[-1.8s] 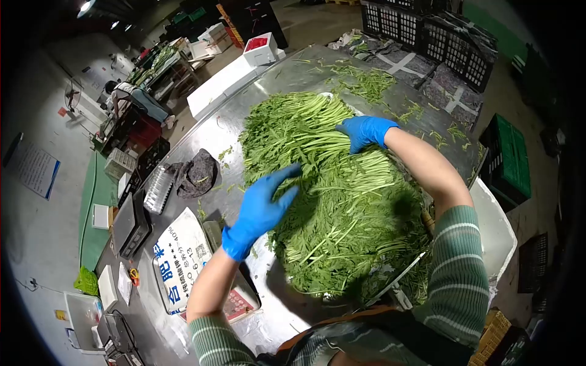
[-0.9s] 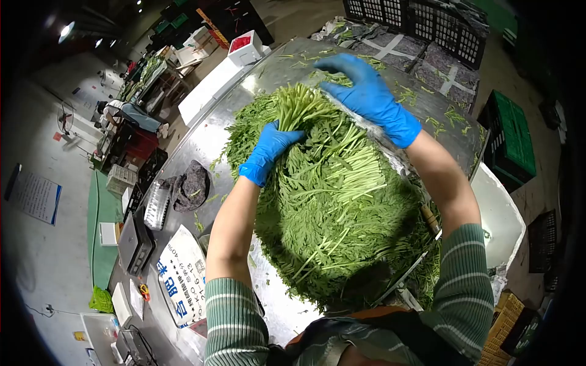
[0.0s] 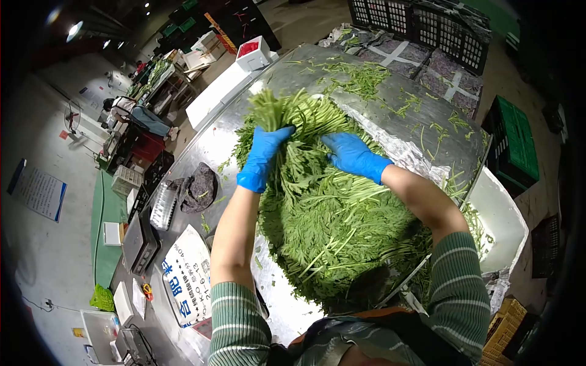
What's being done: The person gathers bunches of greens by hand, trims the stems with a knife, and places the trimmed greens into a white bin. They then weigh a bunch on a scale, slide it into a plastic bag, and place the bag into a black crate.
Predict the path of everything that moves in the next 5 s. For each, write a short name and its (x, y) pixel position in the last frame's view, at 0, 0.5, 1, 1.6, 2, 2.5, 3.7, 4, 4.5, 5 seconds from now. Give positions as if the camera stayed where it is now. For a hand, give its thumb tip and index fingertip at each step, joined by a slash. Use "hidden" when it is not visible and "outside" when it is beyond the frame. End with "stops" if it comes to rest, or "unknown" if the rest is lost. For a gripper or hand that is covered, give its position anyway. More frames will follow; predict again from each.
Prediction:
bunch of leafy greens: (284, 142) (269, 148) (275, 149) (286, 139) (280, 143) (277, 153) (316, 157) (322, 156) (244, 163) (178, 240)
left hand: (292, 128)/(287, 119) (274, 134)/(270, 119) (285, 147)/(280, 130) (295, 141)/(293, 124) (294, 139)/(288, 125) (290, 149)/(284, 132) (326, 159)/(316, 124) (324, 157)/(314, 134) (233, 153)/(228, 137) (145, 240)/(148, 225)
right hand: (329, 152)/(323, 132) (320, 124)/(311, 117) (327, 128)/(325, 128) (294, 122)/(287, 106) (316, 112)/(322, 131) (329, 134)/(324, 131) (329, 129)/(319, 129) (327, 120)/(319, 119) (304, 158)/(298, 137) (305, 168)/(305, 156)

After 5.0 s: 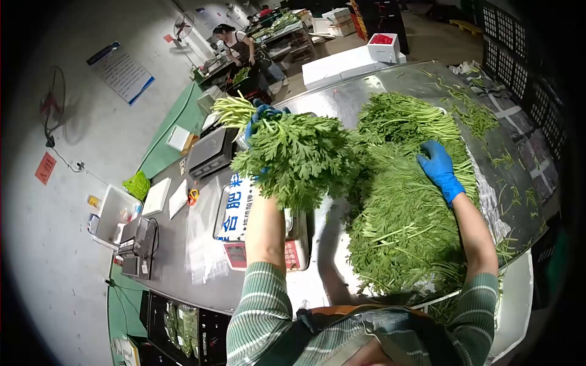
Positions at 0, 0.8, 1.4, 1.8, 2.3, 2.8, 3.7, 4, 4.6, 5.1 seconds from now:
bunch of leafy greens: (291, 151) (307, 155) (309, 187) (347, 185) (351, 154) (329, 148) (400, 259) (447, 287) (421, 300) (439, 276)
curved knife with wooden handle: hidden (478, 266) (478, 266) (478, 266) (478, 266) (478, 266) (478, 266) (478, 266) (478, 266) (482, 253)
left hand: (259, 135)/(270, 124) (265, 135)/(274, 130) (293, 165)/(297, 151) (328, 155)/(336, 142) (320, 123)/(338, 113) (295, 127)/(309, 118) (420, 243)/(426, 208) (398, 245)/(410, 178) (413, 319)/(444, 285) (441, 289)/(448, 271)
right hand: (419, 156)/(422, 147) (345, 213)/(343, 217) (426, 169)/(426, 157) (369, 195)/(380, 166) (356, 229)/(354, 231) (480, 261)/(469, 259) (386, 247)/(417, 205) (500, 261)/(501, 243) (449, 261)/(462, 245) (480, 257)/(483, 256)

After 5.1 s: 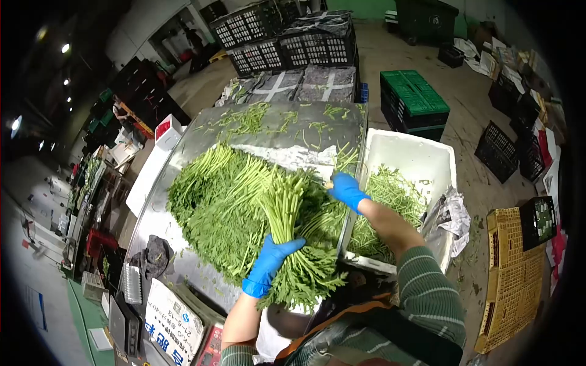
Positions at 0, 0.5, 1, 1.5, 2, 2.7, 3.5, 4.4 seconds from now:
bunch of leafy greens: (291, 238) (342, 191) (361, 202) (356, 202) (345, 195) (293, 189) (422, 219) (143, 326)
curved knife with wooden handle: (328, 184) (370, 138) (377, 166) (398, 193) (390, 166) (361, 174) (331, 182) (331, 182)
left hand: (302, 241)/(295, 228) (328, 196)/(338, 175) (362, 184)/(374, 183) (372, 193)/(365, 195) (357, 180)/(355, 181) (302, 166)/(296, 154) (334, 223)/(321, 194) (162, 312)/(147, 300)
right hand: (329, 187)/(332, 184) (373, 158)/(375, 149) (386, 178)/(387, 170) (402, 207)/(405, 204) (393, 184)/(395, 183) (294, 202)/(287, 164) (415, 209)/(413, 200) (240, 293)/(222, 273)

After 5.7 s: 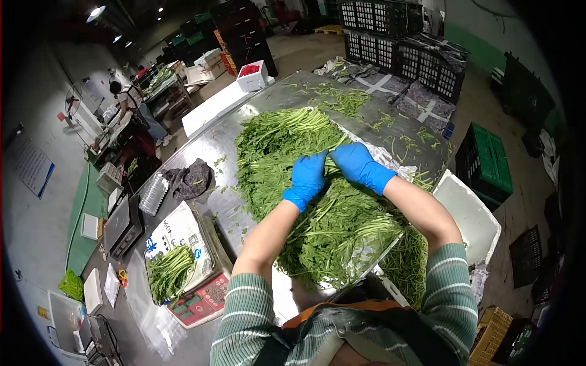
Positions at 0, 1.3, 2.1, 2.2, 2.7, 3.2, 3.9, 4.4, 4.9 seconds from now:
bunch of leafy greens: (322, 167) (278, 160) (235, 201) (282, 193) (470, 188) (425, 224) (424, 213) (412, 208) (416, 210)
left hand: (329, 178)/(324, 149) (292, 153)/(283, 144) (236, 172)/(230, 158) (288, 174)/(269, 154) (352, 212)/(354, 173) (415, 205)/(427, 215) (386, 244)/(392, 221) (383, 235)/(387, 216) (386, 239)/(390, 214)
right hand: (341, 161)/(337, 155) (319, 167)/(323, 153) (272, 172)/(285, 124) (253, 175)/(274, 120) (447, 168)/(452, 153) (447, 178)/(439, 155) (453, 179)/(445, 164) (427, 196)/(424, 180) (434, 190)/(426, 176)

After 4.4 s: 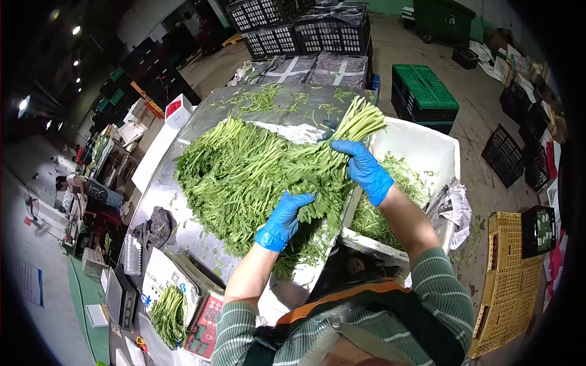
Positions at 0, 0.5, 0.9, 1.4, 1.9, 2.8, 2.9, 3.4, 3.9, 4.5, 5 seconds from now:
bunch of leafy greens: (330, 160) (333, 160) (330, 167) (310, 190) (262, 159) (268, 155) (273, 151) (281, 130) (280, 135) (328, 150) (395, 150)
left hand: (314, 196)/(313, 179) (319, 199)/(316, 176) (320, 210)/(319, 190) (313, 158)/(318, 140) (229, 120)/(229, 118) (248, 114)/(244, 114) (252, 110)/(245, 111) (253, 104)/(253, 106) (257, 110)/(255, 117) (345, 142)/(316, 103) (307, 160)/(284, 125)
right hand: (336, 143)/(328, 131) (334, 134)/(323, 126) (314, 154)/(310, 138) (302, 186)/(291, 174) (352, 131)/(347, 124) (333, 152)/(338, 135) (334, 140)/(333, 131) (302, 161)/(317, 147) (309, 163)/(318, 151) (319, 113)/(322, 100) (372, 127)/(377, 116)

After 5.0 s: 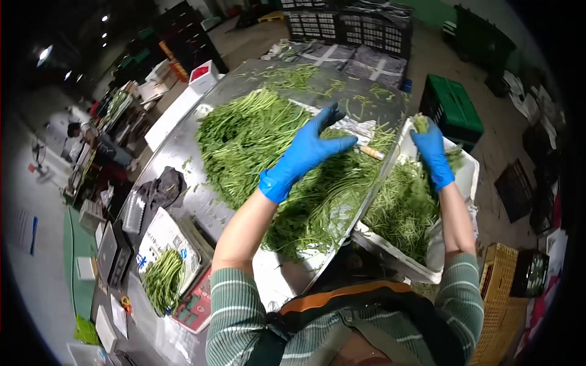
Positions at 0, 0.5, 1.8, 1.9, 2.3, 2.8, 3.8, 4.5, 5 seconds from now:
bunch of leafy greens: (428, 156) (361, 164) (387, 189) (392, 191) (375, 189) (367, 181) (365, 169) (297, 204) (121, 282)
curved knife with wooden handle: (366, 150) hidden (401, 153) (398, 156) (421, 193) (419, 172) hidden (367, 169) (367, 169)
left hand: (355, 143)/(333, 104) (374, 170)/(371, 160) (387, 167)/(399, 169) (394, 172)/(404, 175) (392, 185)/(392, 189) (380, 173)/(376, 168) (370, 170)/(355, 130) (300, 195)/(285, 180) (139, 267)/(133, 259)
right hand: (412, 128)/(417, 119) (370, 120)/(357, 113) (410, 167)/(414, 160) (409, 171)/(413, 164) (419, 207)/(423, 203) (417, 191)/(419, 188) (373, 156)/(368, 141) (313, 208)/(302, 182) (215, 299)/(208, 293)

